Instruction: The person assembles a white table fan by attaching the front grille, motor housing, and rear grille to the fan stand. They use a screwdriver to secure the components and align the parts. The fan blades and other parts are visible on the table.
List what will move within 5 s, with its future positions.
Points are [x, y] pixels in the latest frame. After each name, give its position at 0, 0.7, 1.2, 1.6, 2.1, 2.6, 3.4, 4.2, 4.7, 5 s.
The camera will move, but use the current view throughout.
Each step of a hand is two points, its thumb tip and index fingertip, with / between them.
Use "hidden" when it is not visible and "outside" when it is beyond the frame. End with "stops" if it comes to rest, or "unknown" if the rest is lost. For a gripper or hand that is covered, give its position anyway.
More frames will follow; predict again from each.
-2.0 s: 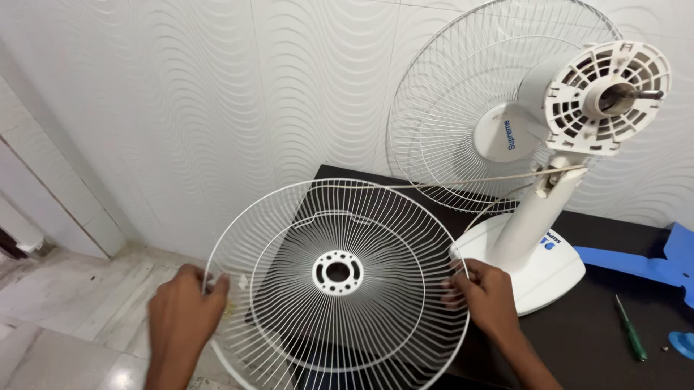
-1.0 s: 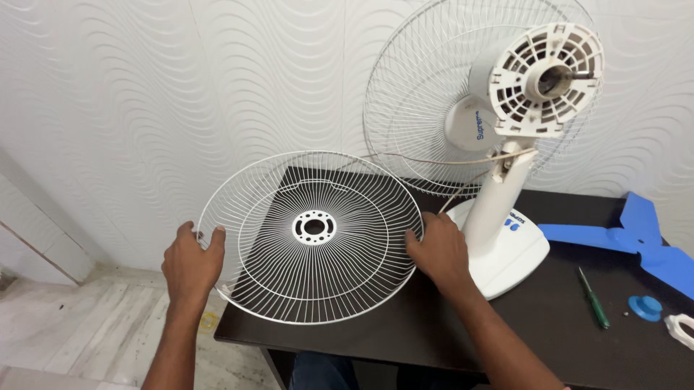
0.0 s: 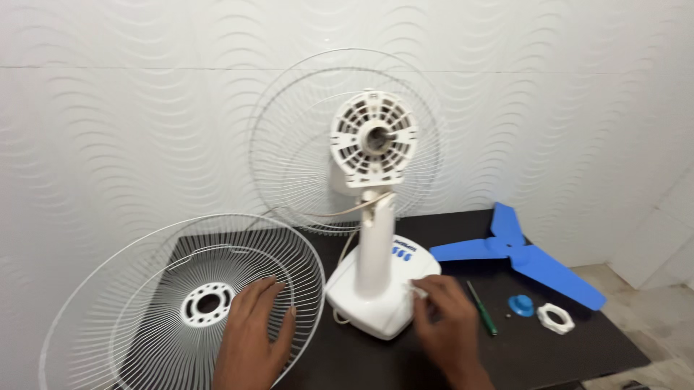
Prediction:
green-handled screwdriver: [483, 310] [494, 310] [474, 203] [483, 166] [475, 197] [472, 198] [483, 199] [490, 177] [482, 183] [503, 173]
white fan motor housing on stand: [375, 200] [375, 200] [392, 195] [394, 172] [391, 155] [387, 146] [388, 146] [381, 153] [391, 165] [383, 166]
left hand: [291, 309]/[279, 284] [372, 248]/[335, 208] [426, 206]/[355, 123] [430, 198]/[364, 119] [423, 179]/[351, 117] [417, 167]/[347, 117] [422, 164]/[346, 111] [410, 169]/[336, 108] [430, 192]/[334, 121] [397, 193]/[328, 127]
right hand: [415, 296]/[414, 281] [492, 315]/[498, 315] [460, 196]/[468, 180] [464, 156]/[468, 153] [465, 187]/[473, 184] [459, 193]/[470, 187] [464, 188]/[474, 185] [480, 162]/[481, 162] [471, 168]/[473, 165] [497, 161]/[500, 163]

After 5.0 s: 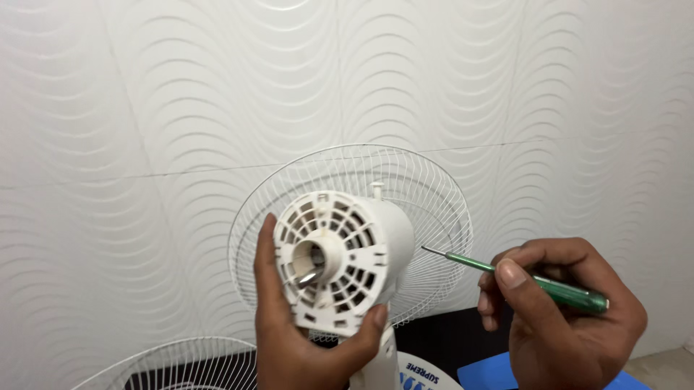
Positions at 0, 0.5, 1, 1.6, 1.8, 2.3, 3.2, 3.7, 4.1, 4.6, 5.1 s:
green-handled screwdriver: [520, 280] [515, 243] [498, 240] [511, 250] [522, 245] [537, 253] [515, 293] [440, 202] [430, 210] [433, 221] [495, 290]
white fan motor housing on stand: [347, 276] [367, 269] [373, 270] [337, 266] [323, 264] [362, 272] [354, 298] [353, 311] [351, 315] [363, 315] [357, 300]
left hand: [371, 314]/[273, 219] [356, 305]/[299, 226] [307, 307]/[306, 247] [321, 298]/[284, 250] [318, 300]/[284, 251] [345, 301]/[311, 242] [394, 326]/[274, 245] [396, 345]/[285, 258] [400, 340]/[289, 264] [403, 348]/[289, 265] [341, 316]/[338, 288]
right hand: [509, 263]/[513, 264] [509, 231]/[496, 210] [490, 227]/[463, 215] [503, 238]/[479, 228] [528, 241]/[493, 231] [535, 248]/[507, 231] [493, 263]/[455, 242] [400, 203]/[402, 187] [392, 210]/[392, 199] [404, 213]/[403, 209] [501, 270]/[456, 253]

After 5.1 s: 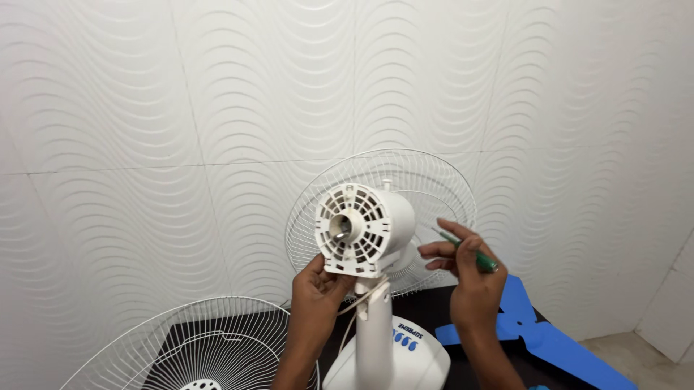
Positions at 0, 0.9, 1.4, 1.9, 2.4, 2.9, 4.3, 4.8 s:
green-handled screwdriver: [466, 249] [438, 214] [418, 181] [423, 184] [437, 188] [445, 189] [460, 261] [453, 257]
white fan motor housing on stand: [367, 260] [368, 254] [371, 253] [371, 256] [376, 255] [380, 253] [367, 259] [367, 257]
left hand: [355, 270]/[352, 251] [368, 273]/[352, 249] [357, 279]/[342, 240] [355, 278]/[343, 245] [354, 273]/[352, 239] [360, 272]/[352, 241] [409, 266]/[331, 177] [401, 257]/[342, 184]
right hand: [470, 234]/[441, 225] [421, 202]/[406, 198] [395, 187]/[402, 189] [400, 182]/[401, 192] [407, 189]/[407, 190] [409, 189]/[407, 192] [433, 247]/[426, 241] [430, 241]/[423, 241]

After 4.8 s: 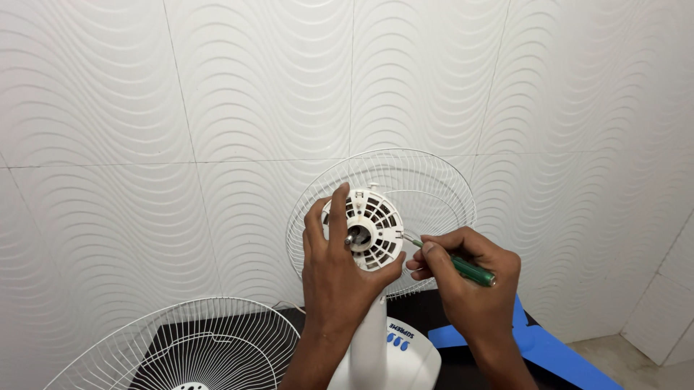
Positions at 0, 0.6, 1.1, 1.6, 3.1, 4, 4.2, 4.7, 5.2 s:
green-handled screwdriver: [453, 261] [426, 266] [454, 246] [432, 205] [403, 212] [415, 194] [424, 198] [463, 231] [445, 273]
left hand: [400, 260]/[342, 185] [409, 255]/[342, 190] [395, 259]/[339, 191] [401, 258]/[328, 195] [410, 254]/[324, 200] [400, 258]/[333, 195] [398, 258]/[328, 194] [403, 269]/[327, 197] [401, 269]/[320, 202]
right hand: [430, 244]/[423, 244] [405, 244]/[409, 241] [429, 232]/[422, 237] [403, 202]/[399, 198] [375, 200]/[371, 196] [401, 185]/[388, 189] [412, 190]/[397, 192] [448, 216]/[433, 205] [428, 260]/[415, 250]

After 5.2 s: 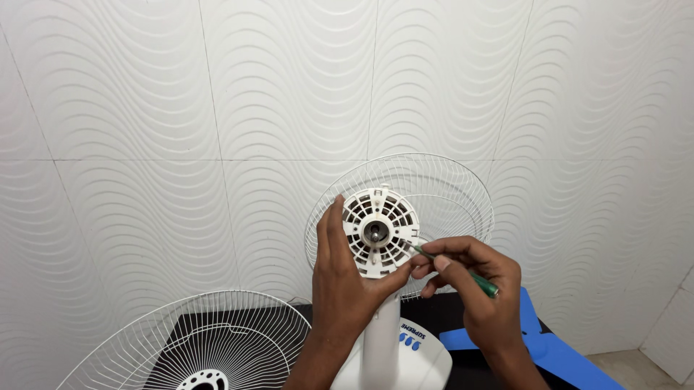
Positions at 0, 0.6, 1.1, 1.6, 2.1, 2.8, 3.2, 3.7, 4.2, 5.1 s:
white wire front grille with logo cap: [399, 226] [399, 226] [399, 226] [399, 226] [399, 226] [399, 226] [399, 226] [470, 238] [430, 220] [397, 182]
green-handled screwdriver: [458, 271] [447, 284] [452, 301] [452, 251] [456, 263] [478, 254] [482, 280] [491, 282] [443, 252] [475, 219]
white fan motor housing on stand: [381, 260] [382, 258] [378, 256] [375, 254] [391, 263] [393, 263] [391, 266] [401, 261] [386, 264] [374, 284]
left hand: [414, 265]/[337, 198] [417, 260]/[345, 196] [414, 264]/[338, 206] [402, 260]/[332, 197] [365, 264]/[348, 203] [335, 242]/[352, 229] [320, 239]/[344, 231] [342, 244]/[360, 229] [289, 239]/[329, 226] [331, 194]/[314, 187]
right hand: [441, 257]/[428, 248] [430, 277]/[429, 272] [442, 296]/[437, 290] [485, 246]/[449, 229] [432, 254]/[422, 240] [461, 241]/[453, 227] [465, 266]/[464, 247] [465, 271]/[474, 260] [430, 263]/[435, 225] [455, 219]/[467, 209]

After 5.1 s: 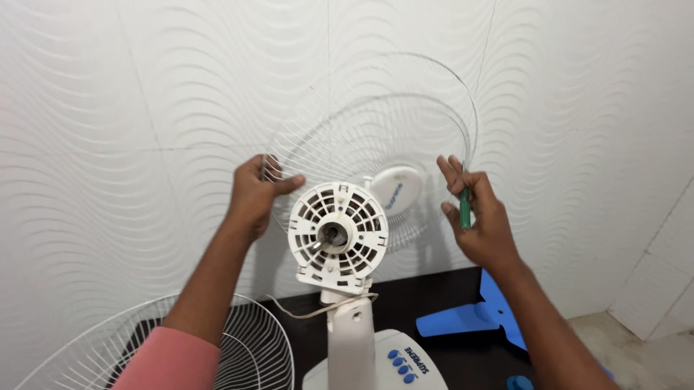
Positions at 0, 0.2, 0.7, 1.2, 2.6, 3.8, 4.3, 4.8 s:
white wire front grille with logo cap: [376, 163] [356, 120] [112, 93] [75, 318] [166, 342] stops
green-handled screwdriver: [465, 204] [464, 150] [295, 9] [235, 285] outside [431, 258] [428, 235] [420, 237]
white fan motor housing on stand: [345, 276] [345, 276] [345, 276] [345, 276] [345, 276] [349, 256] [327, 243] [322, 239]
left hand: [301, 180]/[280, 173] [254, 150]/[228, 140] outside outside outside/[76, 366] [295, 255]/[307, 233] [262, 235]/[283, 220] [272, 215]/[282, 200]
right hand: [443, 204]/[456, 193] [432, 153]/[457, 134] [192, 22]/outside [226, 309]/[226, 273] [326, 389]/[316, 387] [416, 266]/[391, 235] [394, 246]/[385, 208] [384, 223]/[388, 202]

